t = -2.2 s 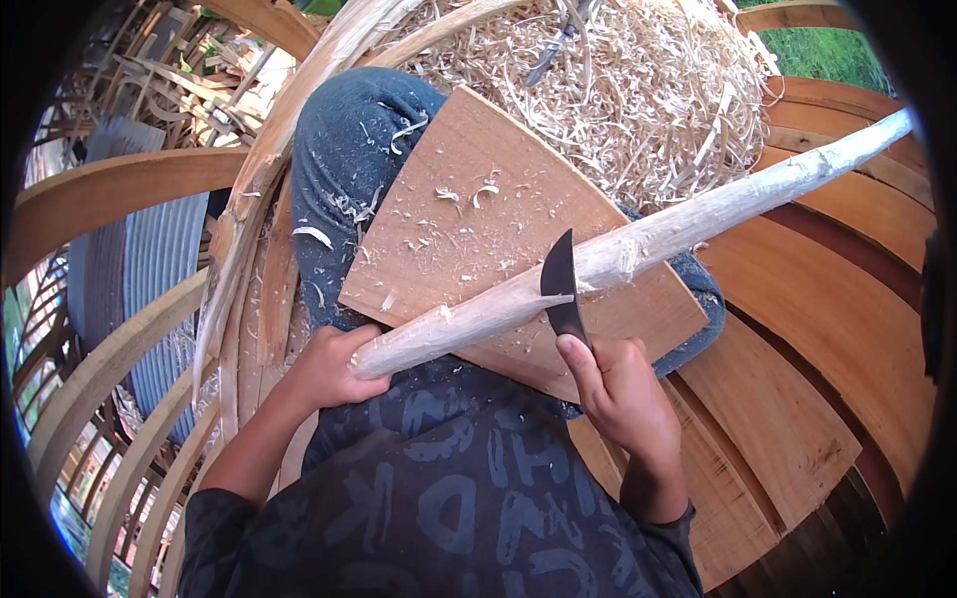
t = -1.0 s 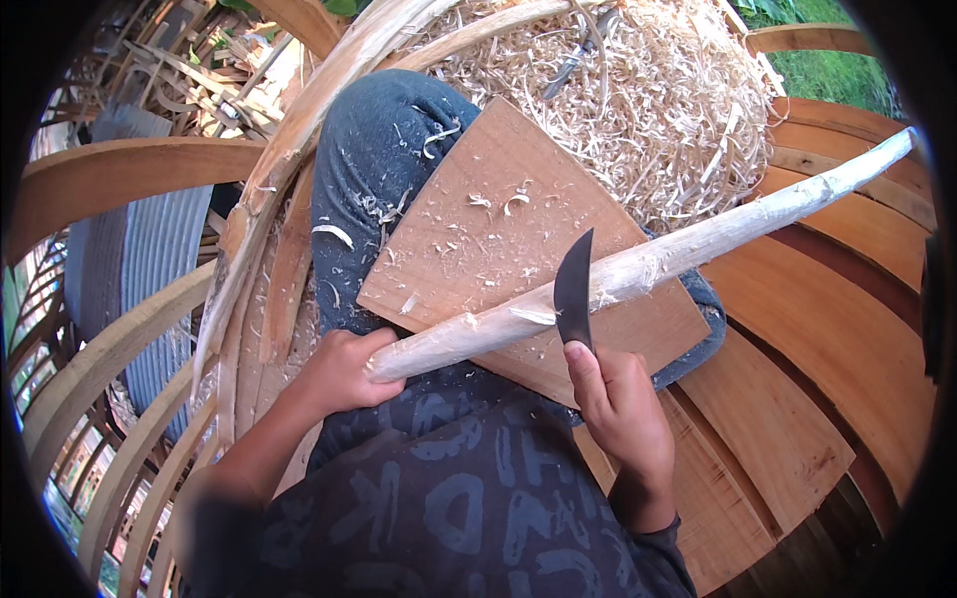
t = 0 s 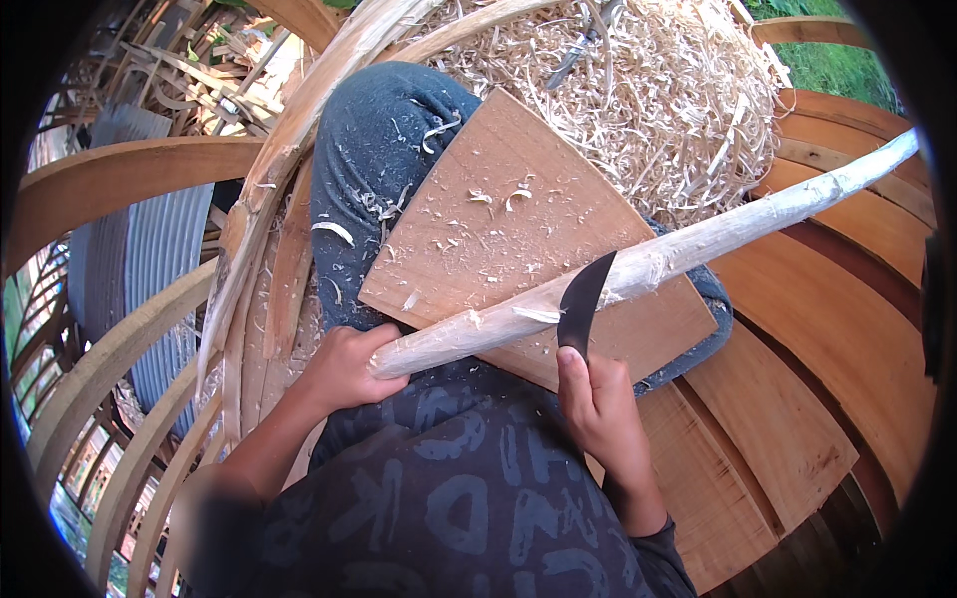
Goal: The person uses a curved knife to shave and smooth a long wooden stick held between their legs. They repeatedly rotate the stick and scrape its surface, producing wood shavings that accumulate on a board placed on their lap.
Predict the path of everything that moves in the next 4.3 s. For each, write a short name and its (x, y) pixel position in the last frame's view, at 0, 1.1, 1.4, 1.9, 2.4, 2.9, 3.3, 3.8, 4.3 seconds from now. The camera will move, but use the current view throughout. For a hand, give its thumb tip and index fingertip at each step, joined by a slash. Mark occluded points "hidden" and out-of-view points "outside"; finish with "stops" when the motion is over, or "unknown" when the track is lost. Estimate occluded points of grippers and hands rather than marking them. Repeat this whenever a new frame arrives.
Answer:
long peeled wooden stick: hidden hidden (647, 255) (646, 264) (645, 280) (639, 280) (636, 275) (634, 272) (631, 254)
curved knife: (576, 321) (569, 312) (568, 316) (567, 319) (574, 326) (630, 327) (589, 322) (691, 317) (636, 344)
right hand: (560, 351)/(565, 385) (567, 344)/(583, 388) (559, 356)/(580, 402) (580, 344)/(586, 382) (576, 355)/(580, 393) (586, 360)/(590, 392) (589, 346)/(588, 393) (616, 345)/(598, 390) (587, 388)/(572, 420)

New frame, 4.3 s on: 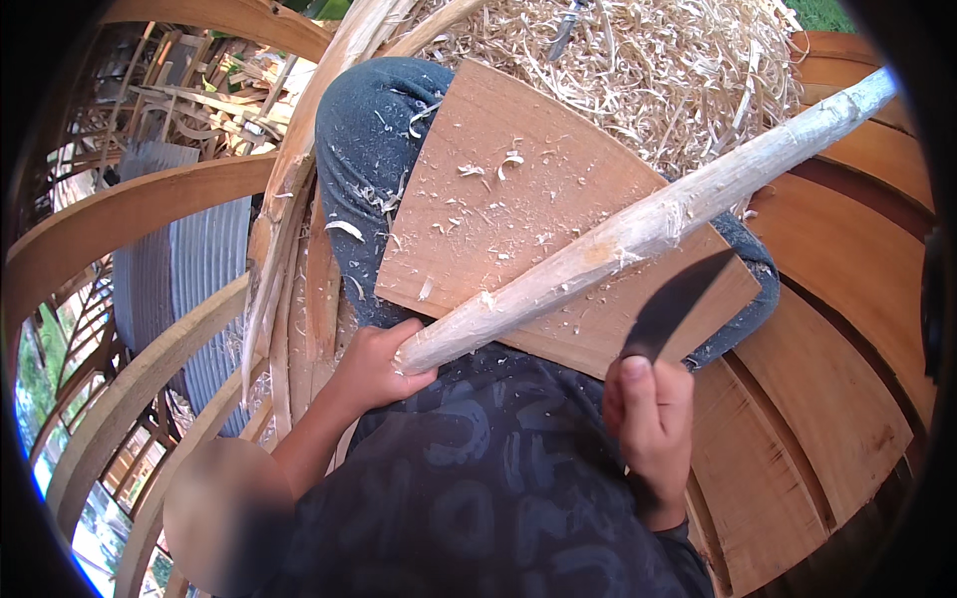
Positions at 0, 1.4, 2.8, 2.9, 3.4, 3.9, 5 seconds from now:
long peeled wooden stick: (658, 220) (613, 198) (613, 200) (613, 200) (621, 151) (681, 137) (614, 106)
curved knife: (662, 315) (572, 311) (757, 253) (763, 270) (743, 322) (741, 368) (787, 242)
left hand: (436, 372)/(426, 346) (430, 426)/(407, 385) (410, 419)/(403, 366) (416, 416)/(409, 363) (391, 408)/(388, 354) (412, 426)/(407, 383) (398, 371)/(386, 328)
right hand: (609, 368)/(600, 404) (603, 325)/(632, 349) (749, 274)/(738, 321) (751, 291)/(736, 336) (723, 334)/(708, 355) (732, 353)/(711, 368) (798, 266)/(762, 288)

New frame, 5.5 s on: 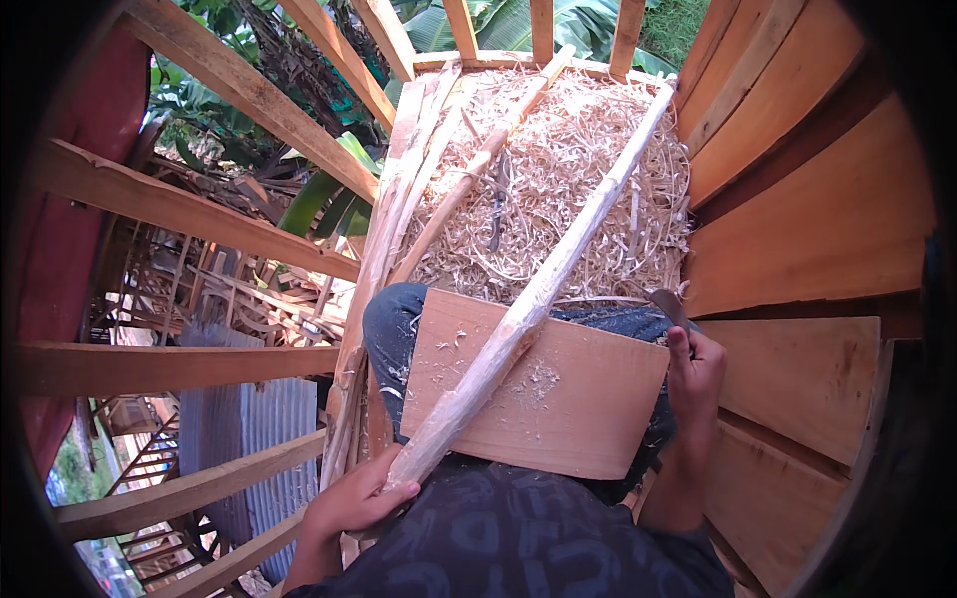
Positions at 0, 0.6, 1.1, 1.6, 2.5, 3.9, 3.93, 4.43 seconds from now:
long peeled wooden stick: (547, 281) (547, 270) (550, 279) (548, 280) (542, 302) (544, 320) (545, 322) (543, 330)
curved knife: (673, 311) (638, 338) (526, 383) (546, 370) (539, 391) (640, 282) (668, 278) (521, 405)
left hand: (419, 487)/(413, 454) (459, 471)/(428, 441) (467, 458)/(432, 448) (470, 460)/(439, 444) (468, 472)/(433, 459) (465, 485)/(440, 471) (463, 486)/(440, 472) (470, 478)/(446, 462)
right hand: (670, 327)/(677, 358) (639, 355)/(647, 387) (533, 399)/(574, 407) (550, 385)/(590, 387) (548, 398)/(586, 411) (635, 315)/(666, 343) (664, 303)/(687, 337) (526, 420)/(567, 430)

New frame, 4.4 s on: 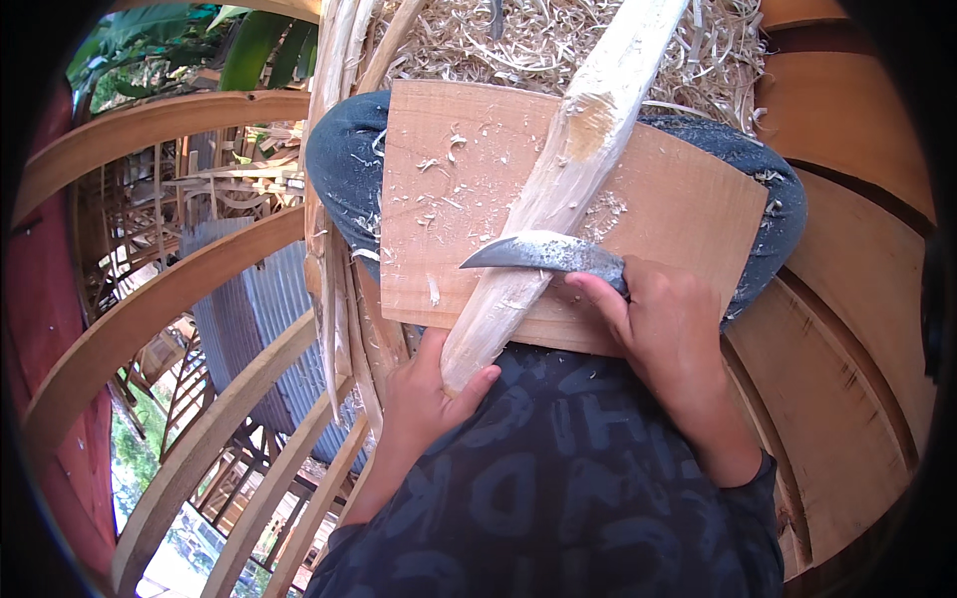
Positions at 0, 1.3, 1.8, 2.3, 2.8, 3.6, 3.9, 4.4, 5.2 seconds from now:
long peeled wooden stick: (589, 138) (593, 152) (595, 161) (598, 163) (602, 167) (607, 171) (610, 174) (615, 170) (620, 166)
curved knife: (565, 256) (766, 139) (591, 283) (799, 189) (614, 267) (691, 190) (625, 278) (758, 184) (644, 257)
left hand: (497, 368)/(461, 341) (498, 384)/(476, 358) (497, 382)/(484, 350) (498, 382)/(486, 352) (503, 378)/(492, 348) (511, 383)/(489, 352) (509, 382)/(486, 348) (506, 385)/(484, 354) (513, 387)/(475, 353)
right hand: (577, 282)/(634, 294) (752, 174)/(771, 231) (588, 306)/(660, 311) (783, 220)/(775, 248) (634, 278)/(687, 294) (695, 221)/(729, 263) (625, 298)/(681, 315) (745, 209)/(751, 262) (645, 278)/(697, 304)

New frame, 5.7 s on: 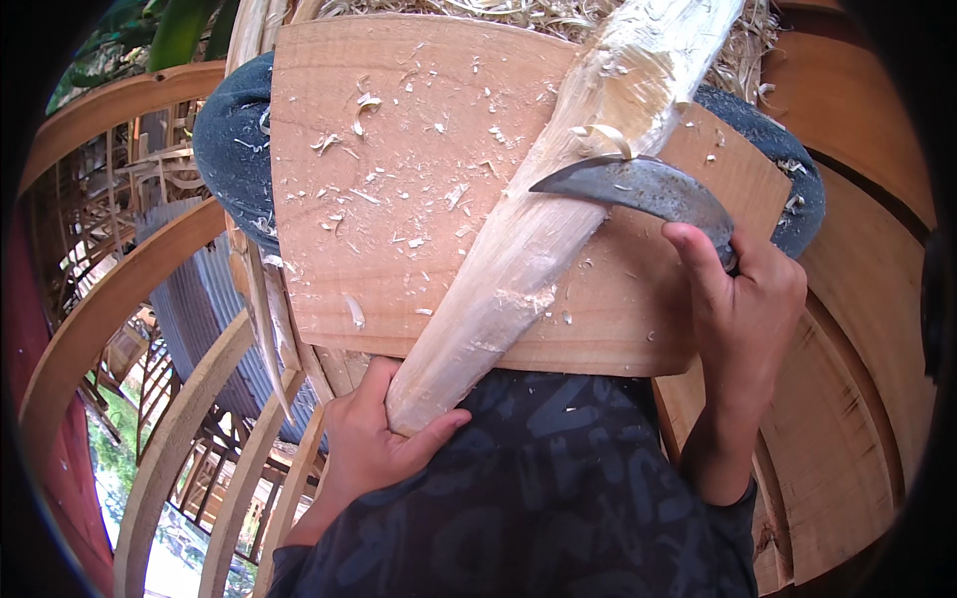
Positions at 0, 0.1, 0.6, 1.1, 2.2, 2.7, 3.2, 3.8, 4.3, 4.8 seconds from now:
long peeled wooden stick: (606, 132) (606, 132) (599, 147) (594, 140) (609, 116) (612, 98) (545, 94) (557, 102) (562, 98) (565, 97)
curved knife: (662, 193) (759, 135) (556, 275) (536, 299) (839, 150) (671, 152) (673, 184) (503, 319) (552, 268) (589, 232)
left hand: (470, 414)/(415, 379) (468, 418)/(412, 383) (458, 429)/(415, 394) (465, 427)/(410, 397) (453, 418)/(401, 395) (453, 422)/(406, 397) (386, 424)/(338, 419) (419, 429)/(398, 382) (431, 419)/(411, 377) (435, 421)/(415, 372)
right hand: (684, 206)/(735, 257) (753, 179)/(773, 252) (582, 289)/(660, 310) (583, 307)/(657, 328) (824, 185)/(804, 247) (695, 173)/(720, 226) (667, 242)/(676, 256) (535, 345)/(589, 330) (565, 303)/(633, 303) (595, 267)/(657, 283)

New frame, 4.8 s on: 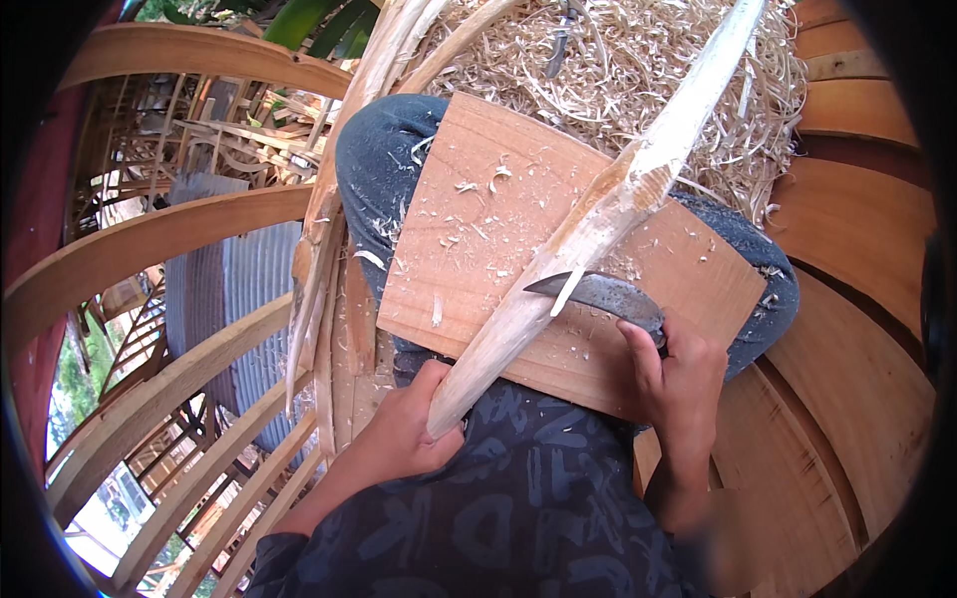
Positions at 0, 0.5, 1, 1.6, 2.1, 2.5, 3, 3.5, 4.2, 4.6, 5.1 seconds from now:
curved knife: (618, 299) (577, 329) (583, 296) (580, 305) (567, 304) (534, 331) (566, 307) (578, 298) (570, 310) (588, 294) (520, 369)
right hand: (618, 324)/(659, 345) (579, 357)/(624, 373) (587, 326)/(639, 342) (603, 359)/(604, 361) (586, 384)/(580, 374) (570, 393)/(567, 384) (580, 388)/(574, 380) (607, 394)/(592, 363) (578, 382)/(594, 339) (591, 391)/(588, 365) (578, 414)/(570, 384)

